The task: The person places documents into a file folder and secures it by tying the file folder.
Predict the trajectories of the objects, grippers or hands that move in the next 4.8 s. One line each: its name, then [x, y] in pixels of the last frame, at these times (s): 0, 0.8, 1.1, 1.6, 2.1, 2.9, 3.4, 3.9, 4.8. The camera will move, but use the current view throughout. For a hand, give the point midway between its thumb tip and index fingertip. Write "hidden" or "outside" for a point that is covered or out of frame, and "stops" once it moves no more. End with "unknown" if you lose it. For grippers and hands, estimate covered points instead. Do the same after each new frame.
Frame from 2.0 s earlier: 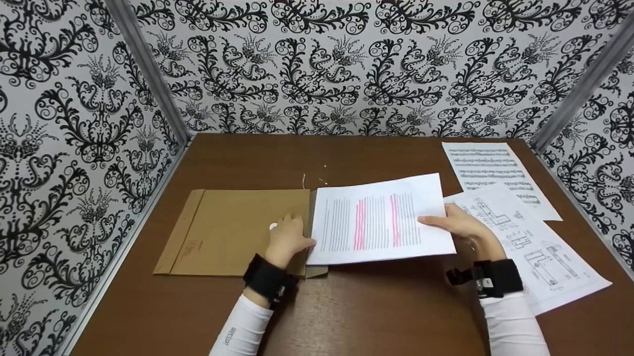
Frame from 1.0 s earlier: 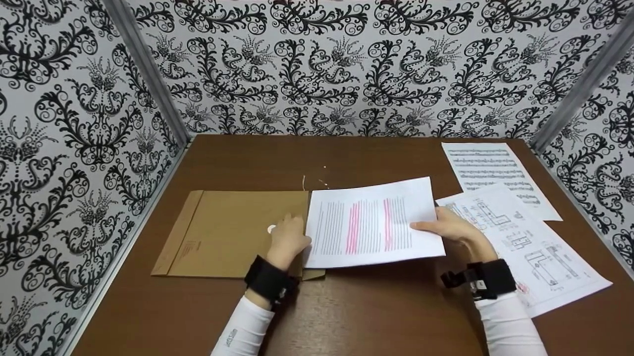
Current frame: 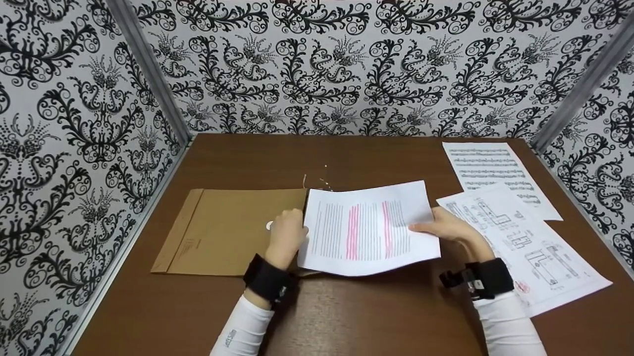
text document with pink highlights: [368, 230] [363, 225] [353, 226] [339, 227] [322, 226] [316, 226] stops
right hand: [412, 228] [402, 229] [395, 229] [378, 227] [360, 223] [346, 222] [362, 226] [361, 229] [339, 225]

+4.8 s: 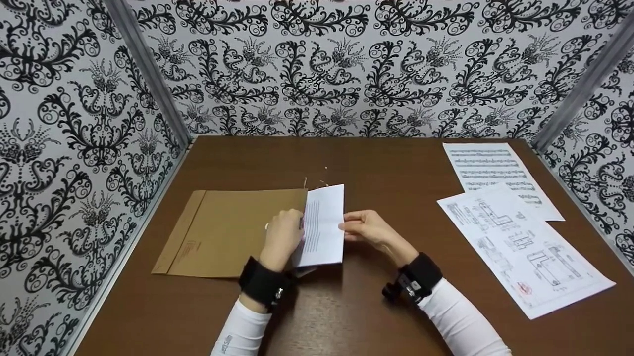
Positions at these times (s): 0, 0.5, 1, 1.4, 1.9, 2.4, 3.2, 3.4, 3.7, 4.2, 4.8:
right hand: [339, 227] [332, 225] [330, 223] [330, 229] [325, 226] [318, 227] [317, 231] [318, 231] [318, 232] [313, 232] [314, 228]

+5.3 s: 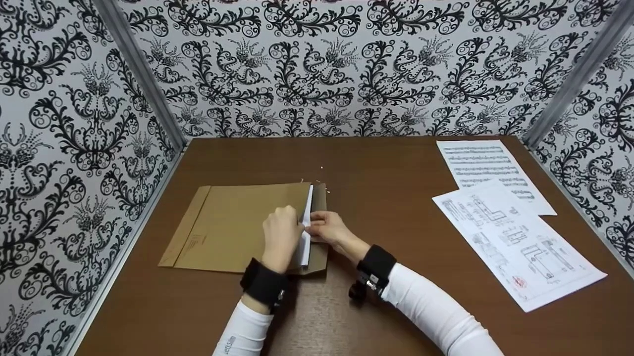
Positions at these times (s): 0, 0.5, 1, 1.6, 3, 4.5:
left hand: [298, 228] [295, 226] [293, 224] [295, 227] [295, 229] [336, 233]
right hand: [308, 226] [301, 226] [299, 227] [299, 234] [327, 218] [411, 214]

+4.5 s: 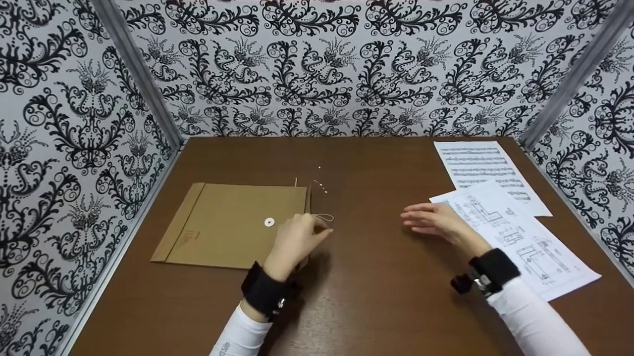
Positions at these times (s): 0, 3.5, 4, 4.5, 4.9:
technical drawing sheets with red stamp: [513, 240] hidden hidden [458, 238] [437, 237]
left hand: [333, 233] [376, 285] [373, 282] [368, 272] [369, 263]

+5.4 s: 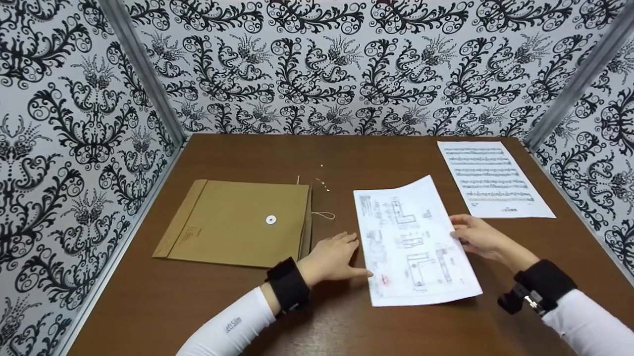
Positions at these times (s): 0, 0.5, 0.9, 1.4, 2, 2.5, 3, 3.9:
technical drawing sheets with red stamp: [413, 243] [403, 246] [402, 246] [403, 242] [404, 235] [403, 227] [392, 224] [382, 226]
left hand: [368, 259] [362, 263] [360, 265] [360, 264] [361, 262] [362, 235] [351, 224] [339, 224]
right hand: [451, 229] [439, 234] [428, 233] [425, 229] [428, 225] [427, 222] [418, 218] [425, 202]

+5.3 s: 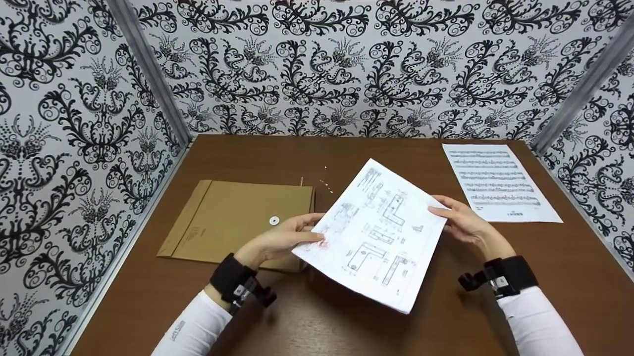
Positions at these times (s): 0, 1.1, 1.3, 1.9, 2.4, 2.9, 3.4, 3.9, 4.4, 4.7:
technical drawing sheets with red stamp: [377, 233] [363, 212] [360, 211] [352, 220] [351, 225] [356, 230] [360, 227] [365, 222] [371, 221] [374, 222]
left hand: [329, 230] [322, 225] [323, 223] [311, 214] [306, 216] [310, 219] [312, 218] [306, 213] [299, 220] [305, 229]
right hand: [430, 207] [433, 207] [431, 208] [417, 219] [407, 220] [405, 224] [405, 225] [408, 223] stops

